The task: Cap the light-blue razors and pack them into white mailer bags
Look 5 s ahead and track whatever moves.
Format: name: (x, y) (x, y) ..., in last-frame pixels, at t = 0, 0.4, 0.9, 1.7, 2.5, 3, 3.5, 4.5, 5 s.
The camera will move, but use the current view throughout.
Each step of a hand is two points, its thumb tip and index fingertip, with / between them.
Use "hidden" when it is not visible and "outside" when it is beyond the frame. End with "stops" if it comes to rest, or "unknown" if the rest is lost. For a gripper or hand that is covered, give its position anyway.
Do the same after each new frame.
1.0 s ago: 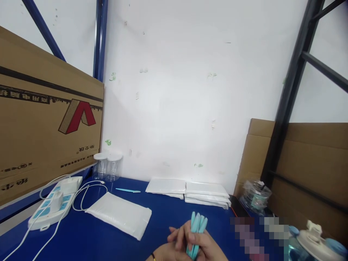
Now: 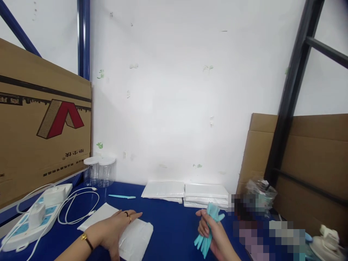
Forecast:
bunch of light-blue razors: (208, 229) (215, 203) (196, 182) (195, 186) (188, 189) hidden hidden hidden hidden
white bubble mailer bag: (121, 231) (146, 215) (170, 229) (171, 231) (175, 239) (185, 254) (188, 256) (205, 187) (206, 188)
left hand: outside/(142, 213) (152, 224)/(163, 196) (165, 220)/(192, 207) (164, 222)/(188, 207) outside/(181, 234) outside/(191, 252) outside/(190, 259) unknown
right hand: (204, 210)/(198, 216) (211, 186)/(210, 200) (189, 169)/(189, 183) (184, 175)/(185, 189) (174, 193)/(175, 194) (191, 194)/(189, 196) (210, 245)/(187, 209) (217, 181)/(216, 181) (182, 203)/(175, 186)

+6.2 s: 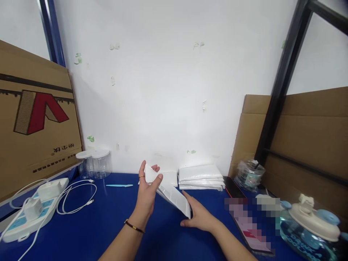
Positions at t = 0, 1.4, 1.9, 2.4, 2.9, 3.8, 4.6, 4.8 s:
white bubble mailer bag: (167, 191) (104, 208) stops
light-blue razor: hidden (174, 204) (171, 196) (166, 194) (167, 194) hidden hidden hidden
left hand: (160, 173)/(145, 162) (166, 204)/(168, 201) (165, 196)/(165, 197) (164, 199)/(164, 196) (164, 202)/(164, 203) (170, 207)/(169, 208) (166, 209)/(165, 208) (167, 201)/(168, 202)

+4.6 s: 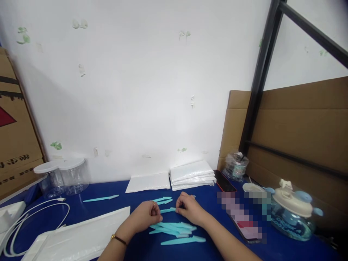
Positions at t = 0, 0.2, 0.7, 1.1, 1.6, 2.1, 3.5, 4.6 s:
light-blue razor: hidden hidden hidden (170, 218) (161, 203) hidden hidden hidden
light-blue razor: (164, 211) (164, 210) (159, 203) hidden hidden hidden hidden hidden
left hand: (160, 218)/(159, 218) (161, 209)/(161, 209) (157, 204)/(158, 203) (168, 217)/(168, 220) (160, 207)/(160, 206) (162, 207)/(161, 211) (165, 219)/(164, 219) (173, 230)/(173, 228)
right hand: (177, 210)/(177, 210) (178, 209)/(178, 209) (186, 208)/(187, 206) (184, 218)/(185, 217) (185, 222)/(186, 216) (185, 208)/(186, 209) (183, 236)/(183, 229) (195, 231)/(193, 228)

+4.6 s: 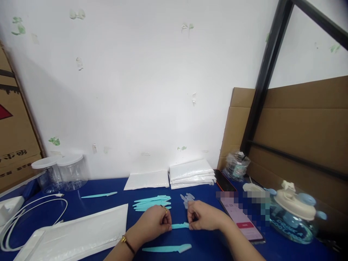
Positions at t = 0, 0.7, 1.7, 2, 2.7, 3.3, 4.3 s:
light-blue razor: (167, 249) (171, 249) (169, 208) (167, 202) (167, 208) (169, 210) (173, 248)
clear plastic razor cap: (186, 247) (187, 247) (191, 195) (188, 196) (186, 196) (180, 204) (189, 254)
left hand: (171, 229)/(171, 228) (169, 252)/(168, 239) (165, 211)/(164, 215) (168, 204)/(169, 212) (166, 204)/(164, 218) (167, 205)/(170, 217) (168, 231)/(169, 227)
right hand: (193, 231)/(191, 227) (187, 229)/(189, 227) (194, 196)/(193, 196) (190, 196)/(188, 195) (191, 197)/(188, 194) (186, 204)/(184, 201) (198, 207)/(198, 206)

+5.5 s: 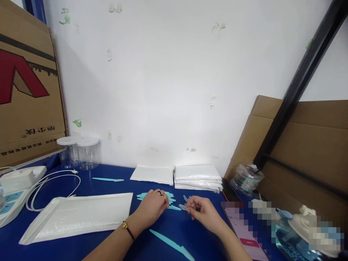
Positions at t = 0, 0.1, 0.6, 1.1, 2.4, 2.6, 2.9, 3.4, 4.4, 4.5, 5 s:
light-blue razor: (169, 207) (169, 207) (174, 225) (169, 231) stops
light-blue razor: hidden hidden hidden (160, 204) (169, 210) (171, 217) (170, 225) stops
light-blue razor: hidden hidden hidden hidden hidden hidden hidden (161, 203) (170, 203) (171, 208) (170, 221)
clear plastic razor cap: (183, 207) (184, 206) (187, 226) (186, 234) stops
clear plastic razor cap: hidden hidden hidden hidden (180, 209) (180, 217) (186, 228) stops
clear plastic razor cap: hidden hidden hidden hidden hidden hidden hidden (186, 212) (182, 203) (181, 208) (185, 220)
left hand: (166, 203)/(167, 207) (166, 203)/(166, 207) (173, 220)/(174, 225) (159, 203)/(160, 202) (166, 209)/(168, 213) (171, 217)/(173, 219) (158, 204)/(161, 202) (158, 199)/(159, 201) (170, 203)/(169, 213) (171, 207)/(170, 216) (156, 203)/(157, 203)
right hand: (187, 208)/(188, 211) (187, 208)/(189, 210) (188, 221)/(188, 220) (190, 209)/(187, 210) (180, 211)/(183, 210) (181, 219)/(183, 217) (198, 204)/(196, 205) (192, 214)/(189, 211) (185, 204)/(182, 207) (184, 208)/(181, 211) (197, 205)/(196, 206)

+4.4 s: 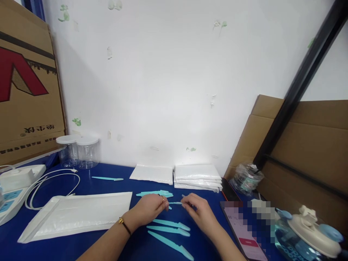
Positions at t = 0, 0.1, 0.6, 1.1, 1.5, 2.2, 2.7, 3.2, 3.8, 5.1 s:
light-blue razor: (170, 203) (171, 207) (169, 221) stops
light-blue razor: hidden hidden (160, 204) (163, 206) (165, 207) (166, 217) (166, 217) (166, 217) hidden hidden
light-blue razor: hidden hidden hidden hidden hidden (155, 194) (161, 197) (167, 199) (167, 217) (167, 217)
clear plastic razor cap: (181, 203) (180, 207) (184, 220) (184, 220) (184, 220) (184, 220) (184, 220) (184, 220) hidden hidden
clear plastic razor cap: hidden hidden hidden (180, 208) (178, 209) (180, 216) (180, 216) (180, 216) hidden hidden
clear plastic razor cap: hidden hidden hidden hidden hidden hidden (184, 198) (183, 198) (181, 215) hidden
left hand: (169, 202)/(168, 213) (170, 206)/(169, 215) (156, 203)/(156, 203) (158, 204)/(158, 206) (161, 205)/(161, 207) (152, 196)/(153, 193) (158, 190)/(158, 197) (163, 194)/(160, 202) (163, 205)/(163, 207) (164, 203)/(163, 208)
right hand: (184, 204)/(181, 207) (183, 208)/(180, 211) (197, 205)/(195, 206) (186, 207)/(185, 212) (183, 208)/(181, 212) (194, 199)/(191, 199) (187, 199)/(187, 201) (189, 198)/(187, 200) (188, 211)/(186, 210) (183, 208)/(181, 210)

